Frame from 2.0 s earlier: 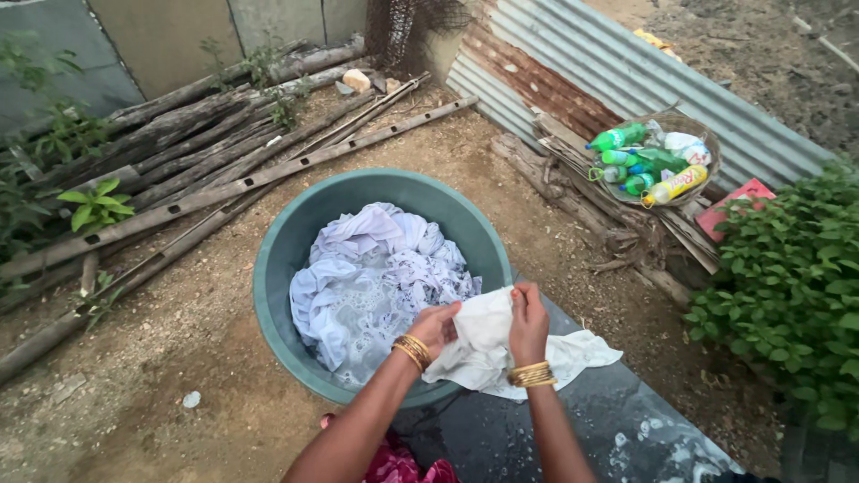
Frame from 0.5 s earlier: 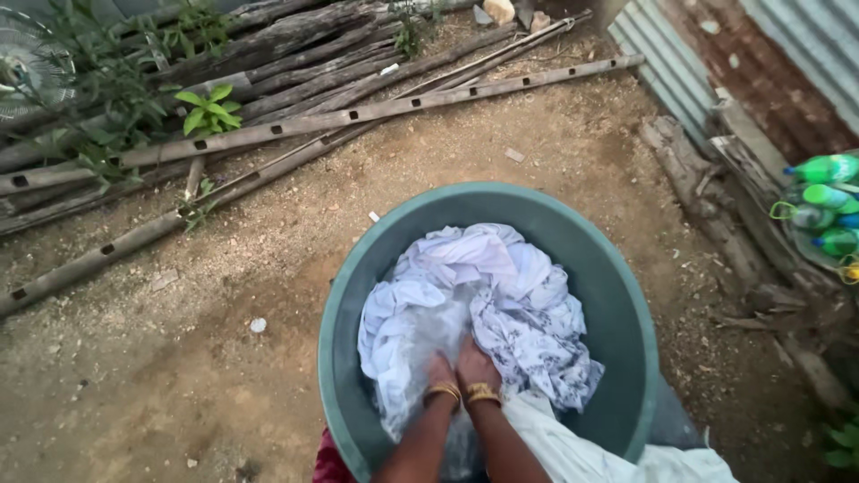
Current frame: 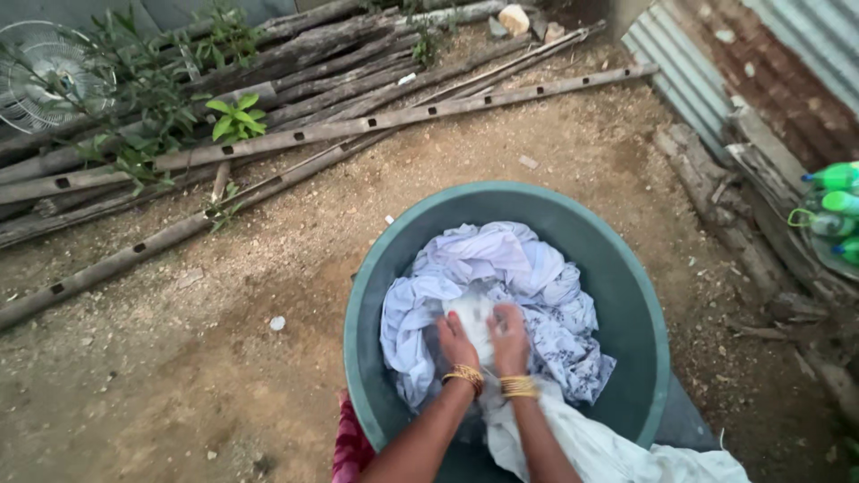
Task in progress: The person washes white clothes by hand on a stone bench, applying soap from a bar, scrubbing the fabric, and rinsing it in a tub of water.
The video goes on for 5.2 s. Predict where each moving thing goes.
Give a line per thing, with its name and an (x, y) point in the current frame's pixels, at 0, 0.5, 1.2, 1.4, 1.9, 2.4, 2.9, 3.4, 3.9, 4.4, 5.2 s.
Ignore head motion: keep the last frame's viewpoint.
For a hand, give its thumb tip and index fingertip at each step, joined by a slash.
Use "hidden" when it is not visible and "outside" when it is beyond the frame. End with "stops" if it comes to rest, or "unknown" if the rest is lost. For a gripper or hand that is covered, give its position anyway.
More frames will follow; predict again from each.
white cloth garment: (557, 427) (559, 438) outside outside outside outside outside outside outside outside outside
left hand: (451, 317)/(446, 318) (462, 333)/(459, 332) (699, 465)/(707, 470) outside outside outside outside outside outside outside outside
right hand: (493, 317)/(494, 310) (472, 350)/(472, 342) outside/(743, 476) outside outside outside outside outside outside outside outside

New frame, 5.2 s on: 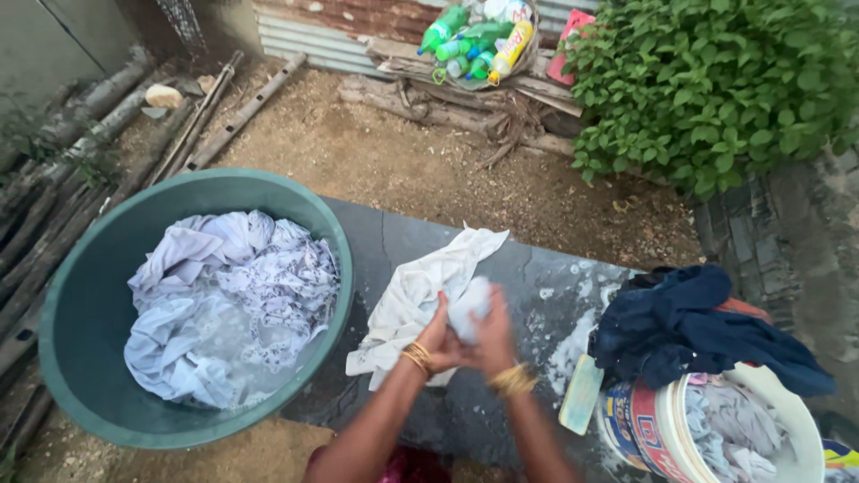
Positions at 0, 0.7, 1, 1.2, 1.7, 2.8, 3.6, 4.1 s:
blue soap bar: (493, 351) (510, 379) stops
left hand: (444, 297)/(479, 323) (477, 293)/(496, 298) (489, 290)/(506, 303) (483, 306)/(503, 314) (473, 295)/(488, 305) (488, 300)/(492, 305) (460, 279)/(475, 286) (471, 288)/(477, 293)
right hand: (472, 313)/(480, 294) (496, 275)/(497, 292) (496, 279)/(500, 295) (511, 279)/(508, 300) (476, 287)/(478, 296) (517, 268)/(507, 271) (478, 253)/(481, 280) (464, 313)/(469, 314)

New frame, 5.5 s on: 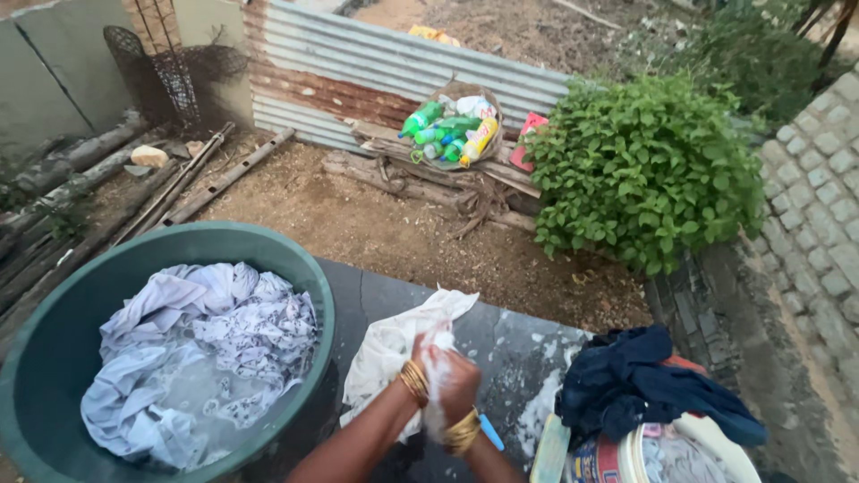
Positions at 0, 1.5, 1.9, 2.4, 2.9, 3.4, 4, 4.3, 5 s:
white cloth garment: (403, 354) (410, 358) (408, 351) (409, 353) (409, 351) (413, 351) (410, 346) (411, 345) (423, 352)
left hand: (453, 335)/(457, 333) (447, 317)/(440, 342) (456, 314)/(460, 331) (471, 334)/(475, 350) (460, 324)/(466, 336) (461, 336)/(467, 345) (451, 331)/(455, 346) (458, 334)/(465, 345) (439, 314)/(449, 332)
right hand: (428, 356)/(431, 353) (455, 361)/(451, 358) (445, 353)/(445, 365) (474, 319)/(463, 343) (456, 340)/(458, 346) (463, 324)/(464, 342) (456, 330)/(458, 344) (451, 342)/(453, 355) (478, 322)/(478, 321)

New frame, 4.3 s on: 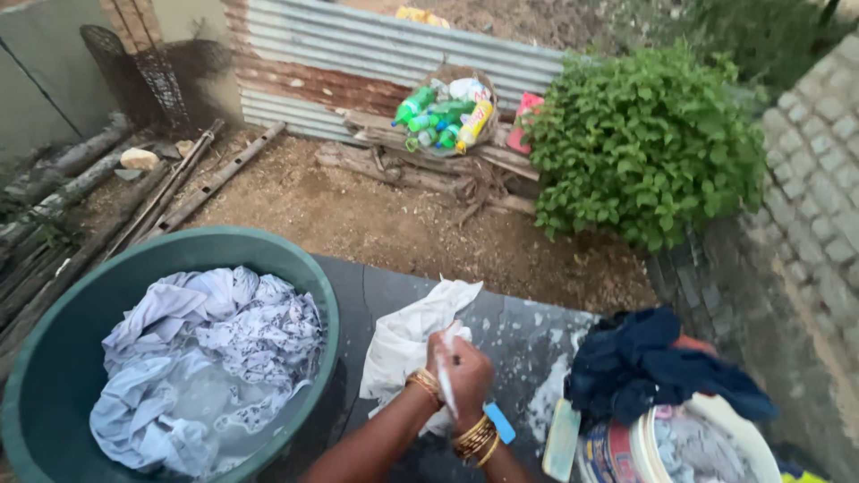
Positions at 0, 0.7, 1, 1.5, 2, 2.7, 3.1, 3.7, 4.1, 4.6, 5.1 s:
left hand: (462, 331)/(471, 341) (443, 312)/(453, 330) (448, 333)/(464, 345) (451, 320)/(460, 327) (450, 326)/(458, 336) (434, 302)/(428, 323) (439, 308)/(435, 326) (442, 320)/(455, 334) (447, 322)/(465, 334) (438, 324)/(467, 330) (427, 314)/(433, 315)
right hand: (456, 341)/(459, 354) (482, 320)/(482, 319) (459, 326)/(461, 329) (436, 339)/(447, 345) (456, 311)/(464, 323) (468, 309)/(466, 307) (447, 324)/(439, 311) (449, 320)/(455, 330) (432, 346)/(438, 341) (461, 326)/(464, 320) (470, 314)/(468, 315)

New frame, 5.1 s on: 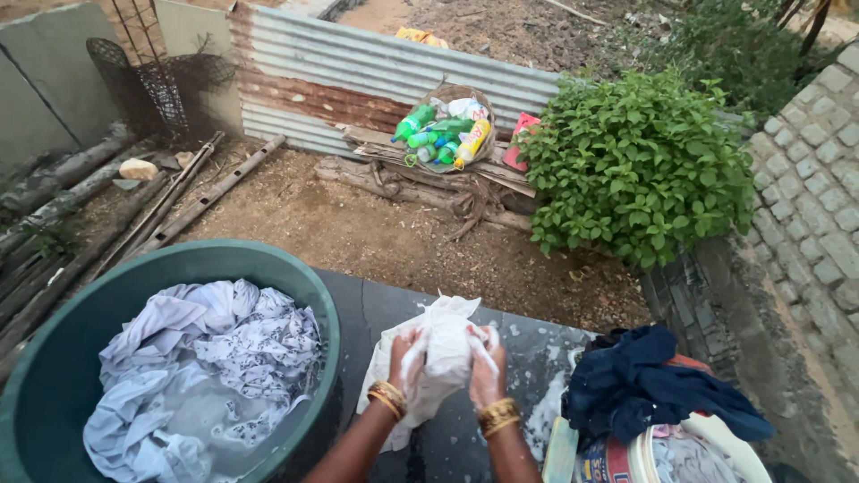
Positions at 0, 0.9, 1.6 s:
left hand: (426, 327)/(433, 328) (429, 333)/(457, 345) (461, 344)/(453, 332)
right hand: (470, 328)/(468, 329) (434, 363)/(445, 362) (489, 331)/(508, 306)

